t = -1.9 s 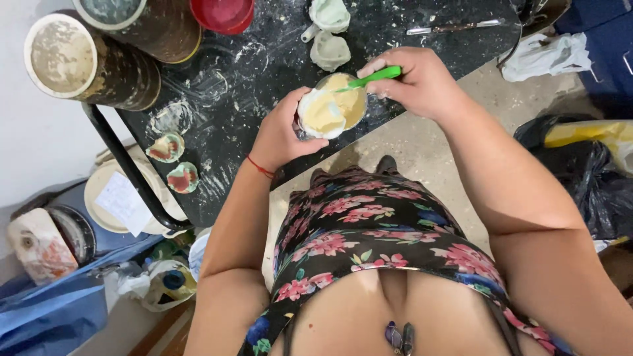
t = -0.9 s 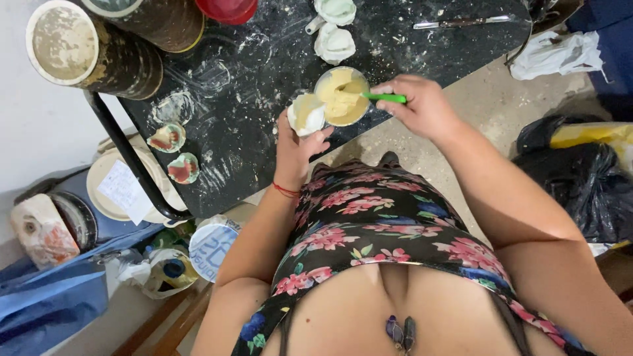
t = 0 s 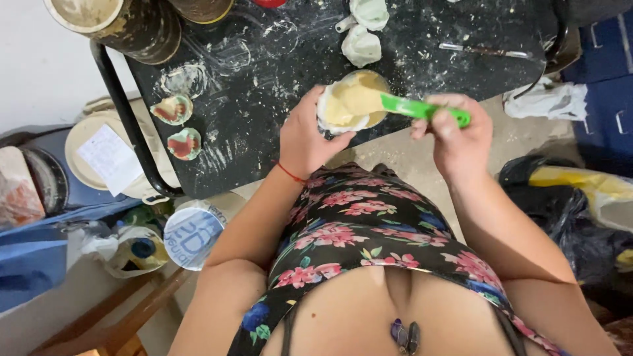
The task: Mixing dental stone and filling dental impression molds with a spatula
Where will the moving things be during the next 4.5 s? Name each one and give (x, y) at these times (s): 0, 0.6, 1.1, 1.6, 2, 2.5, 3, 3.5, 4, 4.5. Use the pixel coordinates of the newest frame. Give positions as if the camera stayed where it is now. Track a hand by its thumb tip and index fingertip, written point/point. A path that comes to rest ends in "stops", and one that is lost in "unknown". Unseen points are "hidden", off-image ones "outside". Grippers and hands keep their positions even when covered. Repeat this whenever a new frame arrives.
green-handled spatula: (401, 106) (408, 122) (404, 122) (406, 118) (391, 107) (390, 126) (409, 105) (401, 123) (395, 125) (414, 125)
white dental impression mold: (341, 109) (354, 109) (355, 115) (350, 111) (328, 111) (328, 111) (333, 110) (354, 107) stops
left hand: (353, 136)/(321, 89) (367, 140)/(336, 90) (367, 144)/(336, 92) (362, 139)/(329, 91) (344, 135)/(314, 100) (341, 132)/(320, 102) (344, 134)/(310, 93) (366, 137)/(334, 89) stops
right hand: (438, 113)/(434, 99) (427, 139)/(425, 124) (425, 137)/(420, 122) (426, 132)/(424, 119) (396, 114)/(404, 110) (411, 127)/(405, 123) (437, 119)/(432, 104) (419, 147)/(418, 133) (415, 144)/(409, 130) (438, 148)/(434, 133)

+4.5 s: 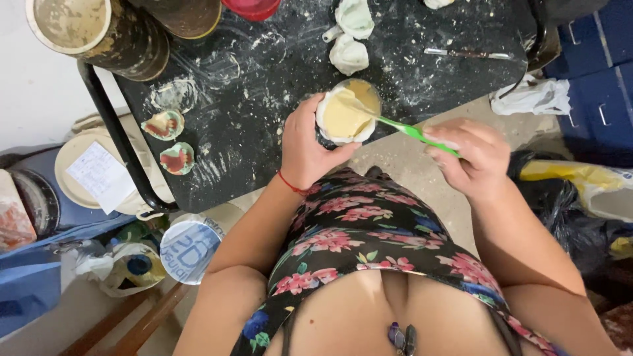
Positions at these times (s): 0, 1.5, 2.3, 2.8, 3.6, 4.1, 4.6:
green-handled spatula: (404, 129) (382, 124) (386, 136) (399, 135) (426, 122) (409, 129) (408, 121)
white dental impression mold: (345, 117) (310, 115) (350, 113) (344, 114) (348, 114) stops
left hand: (358, 143)/(322, 98) (328, 140)/(296, 107) (362, 141)/(326, 94) (359, 142)/(322, 94) (356, 139)/(326, 94) (359, 145)/(328, 97) (357, 147)/(323, 98)
right hand: (429, 150)/(423, 135) (413, 132)/(402, 127) (403, 156)/(402, 143) (430, 165)/(427, 150) (458, 141)/(456, 126) (429, 148)/(428, 137) (430, 139)/(429, 127)

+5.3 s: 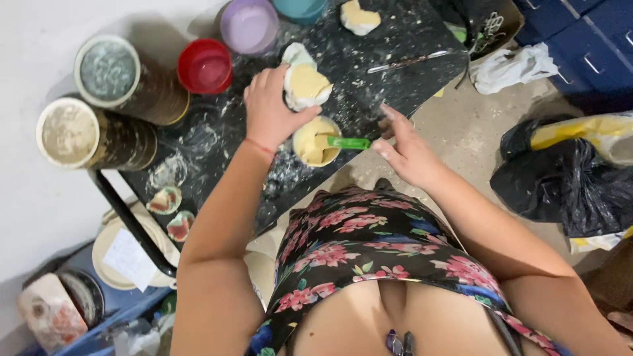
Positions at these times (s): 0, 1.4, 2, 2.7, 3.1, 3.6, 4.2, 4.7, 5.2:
green-handled spatula: (340, 142) (340, 142) (340, 142) (340, 142) (335, 142) (342, 138) (338, 155) (343, 148) (339, 164)
white dental impression mold: (307, 85) (352, 61) stops
pale green impression mold with handle: (297, 55) (297, 55) (306, 62) (257, 144) (246, 147) stops
white dental impression mold: (304, 97) (304, 97) (304, 97) (304, 97) (304, 96) (309, 94) (283, 157) (272, 165) (302, 152)
thin metal knife: (408, 62) (405, 60) (416, 52) (413, 63) stops
left hand: (317, 107)/(290, 71) (300, 79)/(277, 48) (321, 81)/(287, 40) (272, 161)/(239, 126) (302, 114)/(280, 75) (314, 114)/(288, 83) (289, 168)/(271, 151) (286, 177)/(250, 155) (312, 175)/(265, 141)
right hand: (374, 144)/(382, 107) (417, 60)/(404, 56) (418, 71)/(415, 56) (348, 167)/(346, 125) (335, 144)/(332, 129) (337, 146)/(338, 134) (342, 159)/(341, 154) (363, 145)/(357, 145) (347, 182)/(345, 172)

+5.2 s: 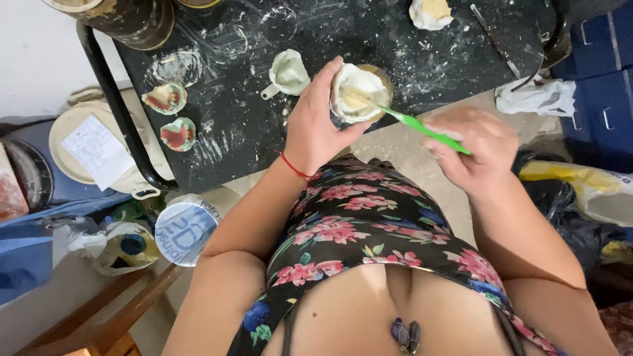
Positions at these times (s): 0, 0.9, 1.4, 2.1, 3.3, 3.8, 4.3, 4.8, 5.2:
green-handled spatula: (408, 120) (384, 106) (389, 118) (402, 113) (387, 88) stops
white dental impression mold: (357, 94) (330, 89) (327, 94) (357, 93) (298, 94) (339, 106) (355, 111) stops
left hand: (368, 122)/(337, 61) (350, 108)/(316, 76) (345, 109)/(319, 83) (367, 121)/(339, 63) (320, 119)/(281, 64) (354, 129)/(325, 83) (365, 132)/(340, 85) stops
right hand: (425, 141)/(426, 128) (387, 115)/(392, 110) (415, 118)/(407, 114) (421, 131)/(421, 118) (389, 96)/(394, 91) (388, 82)/(390, 83) (393, 82)/(394, 82) stops

